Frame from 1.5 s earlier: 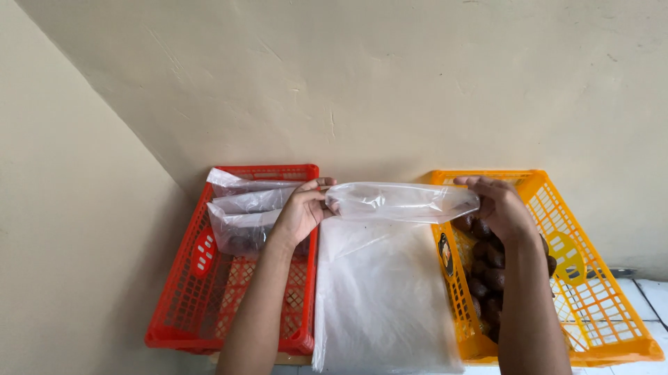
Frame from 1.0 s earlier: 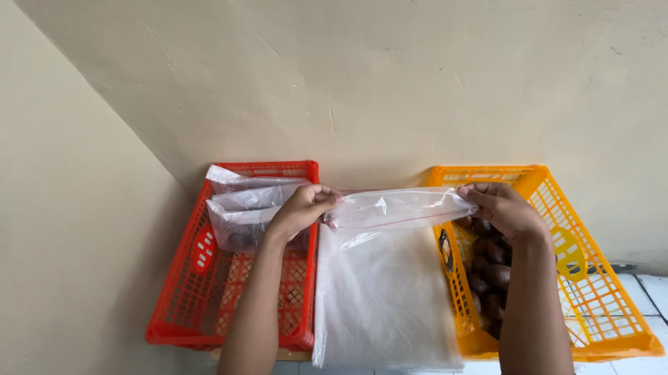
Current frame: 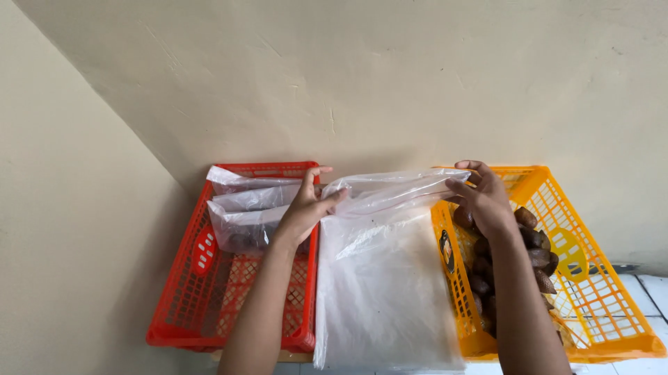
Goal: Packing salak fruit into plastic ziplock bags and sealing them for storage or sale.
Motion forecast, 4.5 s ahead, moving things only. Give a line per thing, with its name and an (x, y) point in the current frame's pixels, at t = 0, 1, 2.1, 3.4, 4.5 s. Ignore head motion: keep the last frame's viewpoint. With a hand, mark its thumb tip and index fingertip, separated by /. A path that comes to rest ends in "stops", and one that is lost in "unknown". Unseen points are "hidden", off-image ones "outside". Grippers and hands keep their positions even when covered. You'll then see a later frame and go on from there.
left hand: (346, 191)/(330, 170) (334, 178)/(326, 172) (334, 188)/(336, 179) (323, 203)/(330, 175) (322, 197)/(316, 174)
right hand: (447, 183)/(458, 166) (451, 184)/(459, 166) (481, 175)/(463, 175) (435, 197)/(443, 165) (465, 198)/(471, 175)

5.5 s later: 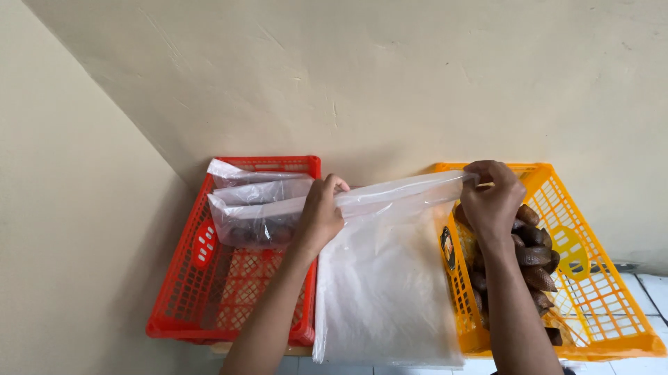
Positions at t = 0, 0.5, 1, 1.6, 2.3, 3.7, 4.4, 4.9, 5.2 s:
clear ziplock bag: (400, 198) (384, 190) (393, 178) (385, 191) (383, 185) (391, 188) (395, 183) (382, 195) (398, 186)
left hand: (337, 213)/(345, 191) (315, 198)/(316, 173) (340, 192)/(351, 188) (341, 220)/(338, 191) (333, 201)/(338, 183) (331, 199)/(335, 171) (318, 192)/(325, 159) (339, 184)/(331, 167) (359, 195)/(348, 176)
right hand: (476, 179)/(467, 169) (447, 179)/(438, 177) (452, 186)/(455, 156) (432, 192)/(436, 161) (424, 192)/(436, 159) (448, 201)/(448, 179) (459, 188)/(461, 150) (441, 184)/(436, 178) (465, 174)/(461, 179)

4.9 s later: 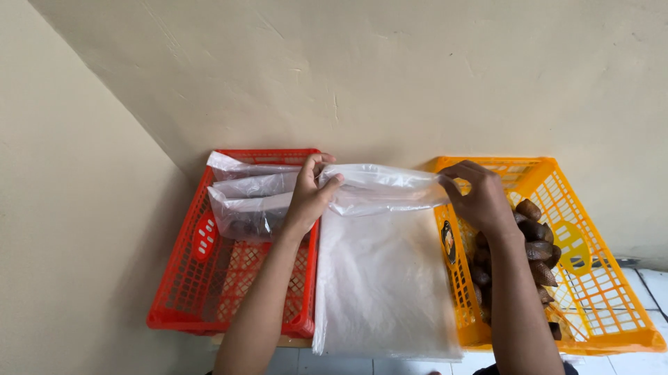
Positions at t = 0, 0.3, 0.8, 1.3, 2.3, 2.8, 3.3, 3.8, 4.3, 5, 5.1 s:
clear ziplock bag: (384, 190) (400, 181) (391, 177) (381, 177) (381, 179) (391, 183) (392, 176) (384, 181) (378, 185) (392, 181) (393, 179)
left hand: (340, 177)/(333, 160) (360, 189)/(349, 170) (338, 183)/(348, 180) (345, 195)/(339, 162) (329, 184)/(340, 163) (311, 181)/(314, 164) (331, 188)/(324, 153) (317, 187)/(311, 170) (318, 189)/(304, 175) (335, 196)/(331, 170) (339, 198)/(334, 167)
right hand: (444, 179)/(439, 173) (469, 168)/(465, 174) (444, 179)/(450, 159) (430, 188)/(428, 164) (426, 194)/(429, 165) (468, 191)/(475, 172) (455, 183)/(455, 153) (455, 180)/(454, 171) (451, 184)/(434, 193) (450, 172)/(452, 159) (442, 175)/(452, 152)

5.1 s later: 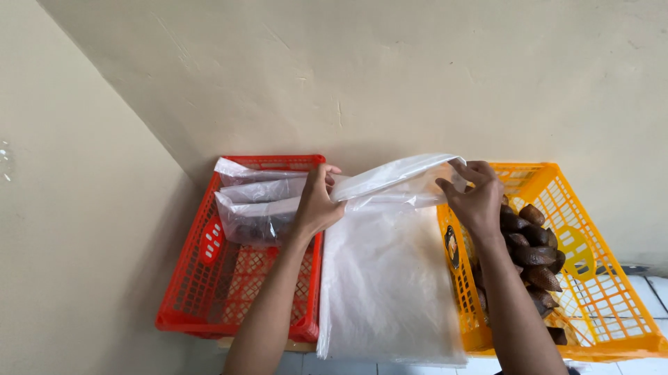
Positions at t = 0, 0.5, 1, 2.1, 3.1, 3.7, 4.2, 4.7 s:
clear ziplock bag: (395, 183) (405, 181) (386, 178) (398, 185) (395, 195) (390, 198) (399, 205) (386, 229)
left hand: (342, 202)/(337, 172) (353, 195)/(362, 199) (333, 188)/(340, 172) (320, 189)/(321, 163) (350, 204)/(346, 181) (330, 198)/(333, 184) (349, 206)/(362, 211) (348, 243)/(349, 215)
right hand: (442, 180)/(453, 157) (451, 194)/(457, 156) (431, 187)/(437, 158) (467, 193)/(479, 170) (447, 175)/(450, 169) (440, 184)/(441, 182) (452, 202)/(438, 201) (424, 240)/(419, 221)

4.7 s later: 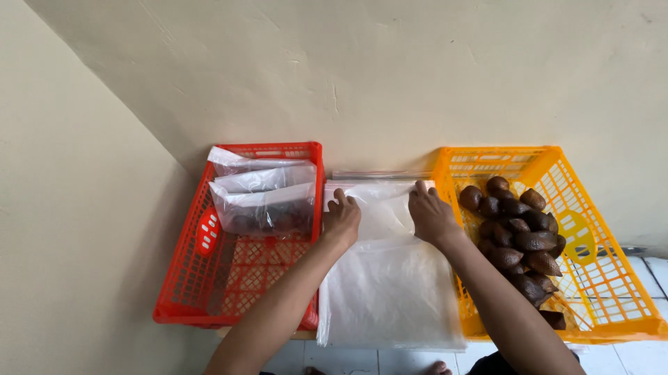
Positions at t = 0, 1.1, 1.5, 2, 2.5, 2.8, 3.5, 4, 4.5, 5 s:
clear ziplock bag: (384, 217) (385, 226) (388, 225) (398, 230) (392, 234) stops
reddish-brown salak fruit: (471, 197) (471, 197) (471, 197) (471, 197) (467, 195) (465, 189) (386, 189) (382, 210) (373, 232) (370, 238)
dark brown salak fruit: (488, 205) (488, 205) (488, 205) (488, 205) (488, 205) (488, 205) (488, 205) (480, 206) (474, 206) (473, 198)
left hand: (345, 231)/(346, 203) (353, 269)/(356, 239) (366, 262)/(368, 235) (370, 264)/(367, 235) (377, 188)/(380, 188) (377, 188)/(378, 185) (392, 198)/(385, 171) (383, 225)/(391, 205) (370, 233)/(379, 236) (368, 244)/(373, 247)
right hand: (422, 227)/(418, 208) (424, 229)/(422, 214) (425, 239)/(413, 219) (417, 192)/(412, 183) (463, 203)/(470, 183) (463, 196)/(470, 180) (394, 207)/(391, 171) (448, 178)/(446, 161) (478, 202)/(474, 194) (471, 205)/(476, 188)

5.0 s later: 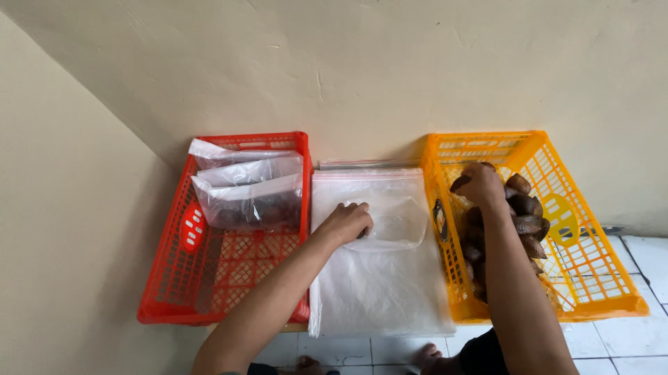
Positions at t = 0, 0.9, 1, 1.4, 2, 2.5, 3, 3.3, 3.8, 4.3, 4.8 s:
dark brown salak fruit: (461, 184) (374, 185) (375, 191) (377, 225) stops
round dark salak fruit: (488, 181) (488, 181) (488, 181) (488, 181) hidden hidden (461, 153) (390, 193) (386, 210) (394, 226) (398, 228)
pointed dark salak fruit: (502, 191) (502, 191) (502, 191) (502, 191) (502, 191) (502, 191) (502, 191) (502, 191) (502, 191) (502, 191) (458, 171)
left hand: (358, 234)/(363, 237) (377, 196)/(374, 174) (379, 203)/(374, 180) (371, 177)/(362, 166) (373, 176)/(364, 167) (374, 178)/(366, 168) (376, 182)/(371, 171) (397, 202)/(390, 182) (391, 224)/(381, 185) (379, 187)/(364, 167) (381, 187)/(368, 170)
right hand: (460, 191)/(464, 174) (380, 201)/(374, 177) (381, 205)/(374, 185) (386, 232)/(377, 219) (476, 171)/(477, 166) (476, 186)/(488, 179) (453, 166)/(458, 138) (394, 212)/(387, 171) (393, 224)/(385, 200) (406, 231)/(390, 220) (460, 176)/(454, 164)

